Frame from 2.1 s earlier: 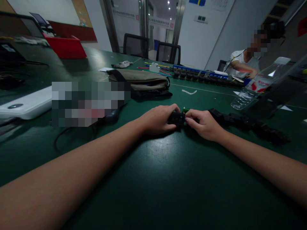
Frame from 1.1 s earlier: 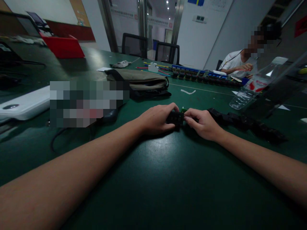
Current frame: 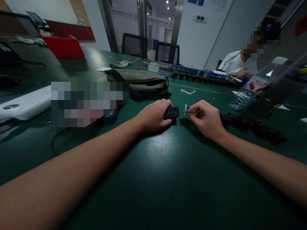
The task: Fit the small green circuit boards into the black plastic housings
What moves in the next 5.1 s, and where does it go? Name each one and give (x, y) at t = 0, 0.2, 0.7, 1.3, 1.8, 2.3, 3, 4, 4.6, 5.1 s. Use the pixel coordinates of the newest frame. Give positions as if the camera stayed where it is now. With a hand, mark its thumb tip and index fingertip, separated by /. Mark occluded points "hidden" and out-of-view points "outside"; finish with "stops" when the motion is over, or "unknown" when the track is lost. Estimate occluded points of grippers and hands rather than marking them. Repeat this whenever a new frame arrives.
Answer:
black plastic housing: (172, 113) (172, 113) (173, 120) (171, 117) (170, 116) (170, 114) (171, 112) (169, 108) stops
small green circuit board: (187, 111) (188, 110) (184, 117) (183, 113) (181, 113) (181, 112) (183, 110) (181, 113) stops
left hand: (171, 121)/(172, 111) (172, 121)/(172, 110) (184, 127)/(180, 117) (179, 121)/(179, 112) (176, 120)/(178, 112) (176, 118)/(176, 111) (178, 119)/(175, 108) (167, 114)/(171, 104) stops
right hand: (189, 114)/(189, 114) (190, 114)/(190, 116) (187, 121)/(186, 124) (184, 120)/(183, 110) (183, 121)/(182, 110) (183, 119)/(182, 109) (184, 118)/(184, 108) (183, 117)/(184, 116) (184, 115)/(187, 119) (185, 115)/(187, 117)

